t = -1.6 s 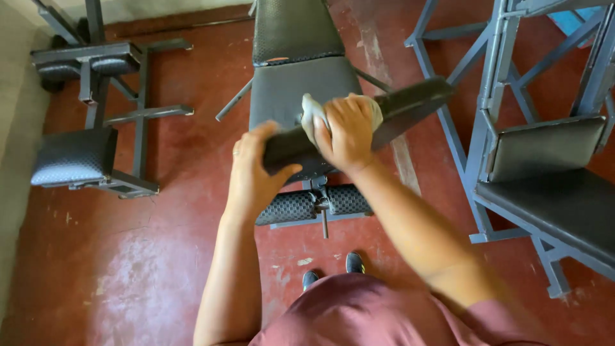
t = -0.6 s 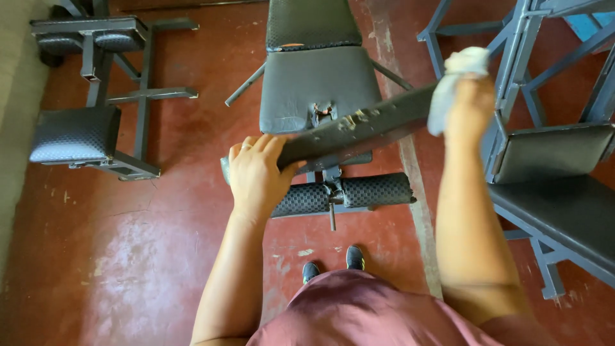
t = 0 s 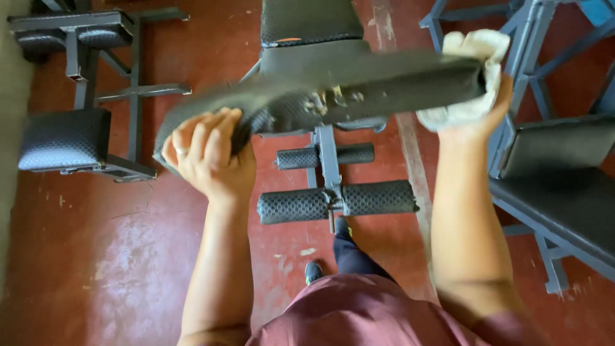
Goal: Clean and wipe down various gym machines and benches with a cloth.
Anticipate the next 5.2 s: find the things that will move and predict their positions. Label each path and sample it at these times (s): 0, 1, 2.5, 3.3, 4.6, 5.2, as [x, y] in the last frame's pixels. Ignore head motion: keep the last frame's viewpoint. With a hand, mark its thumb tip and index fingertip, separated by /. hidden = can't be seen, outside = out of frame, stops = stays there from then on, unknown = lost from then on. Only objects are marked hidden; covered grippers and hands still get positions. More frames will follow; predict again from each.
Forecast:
white cleaning cloth: [471, 77] [328, 104] [300, 105] [342, 160] [350, 101] [364, 179]
worn black square pad: [325, 96] [300, 35] [299, 37] [298, 67] [286, 74] [298, 84]
left hand: [248, 122]/[241, 113] [273, 73]/[279, 62] [287, 90]/[289, 75] [278, 143]/[281, 129] [315, 143]/[286, 119] [324, 183]/[313, 151]
right hand: [495, 71]/[474, 50] [315, 113]/[311, 98] [279, 107]/[283, 110] [341, 104]/[338, 109] [337, 106]/[339, 91] [354, 169]/[355, 172]

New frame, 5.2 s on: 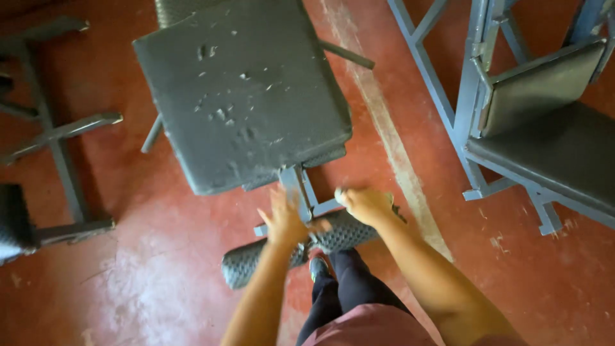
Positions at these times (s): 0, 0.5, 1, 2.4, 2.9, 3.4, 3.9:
white cleaning cloth: [357, 198] [359, 208] [319, 211] [291, 178] [335, 205] [437, 192] [478, 149]
left hand: [312, 219]/[290, 184] [324, 251]/[299, 206] [315, 247]/[290, 212] [307, 228]/[291, 220] [304, 228]/[289, 221] [390, 223]/[382, 213] [450, 191]/[438, 185]
right hand: [343, 190]/[345, 189] [336, 215]/[337, 206] [305, 207]/[307, 206] [291, 197]/[282, 179] [343, 204]/[340, 195] [448, 184]/[442, 179] [504, 126]/[481, 132]

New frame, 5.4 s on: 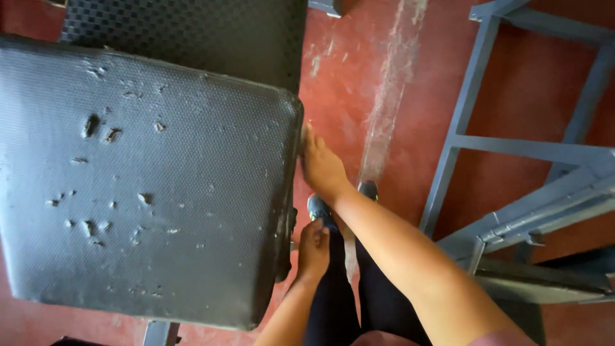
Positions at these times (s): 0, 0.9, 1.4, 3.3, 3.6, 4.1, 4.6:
white cleaning cloth: [306, 136] [324, 181] [335, 206] [224, 90] [225, 44] [228, 4] [225, 59]
left hand: [325, 230]/[321, 222] [313, 212]/[318, 210] [307, 208]/[313, 206] [226, 94]/[214, 73] [176, 34]/[170, 38] [172, 60]/[168, 46] [183, 72]/[170, 54]
right hand: [305, 159]/[309, 132] [295, 169]/[302, 136] [323, 212]/[334, 193] [223, 94]/[227, 97] [202, 85]/[192, 54] [212, 35]/[199, 9] [209, 96]/[194, 69]

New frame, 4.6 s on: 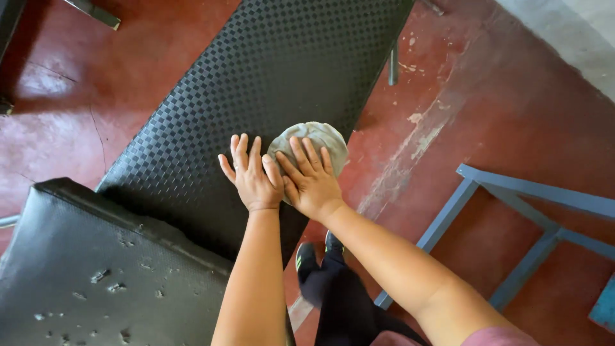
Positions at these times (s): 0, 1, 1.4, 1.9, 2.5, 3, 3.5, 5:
white cleaning cloth: [309, 154] [354, 102] [388, 107] [351, 99] [350, 94] [343, 96] [346, 94] [379, 158]
left hand: [269, 156]/[260, 136] [339, 132]/[343, 115] [359, 98]/[364, 70] [350, 92]/[354, 68] [346, 95]/[350, 71] [343, 94]/[347, 69] [342, 94]/[346, 71] [316, 117]/[305, 91]
right hand: [283, 181]/[278, 154] [345, 107]/[363, 89] [377, 116]/[391, 102] [338, 102]/[343, 94] [339, 105]/[348, 84] [330, 101]/[340, 95] [333, 99]/[343, 90] [381, 168]/[376, 154]

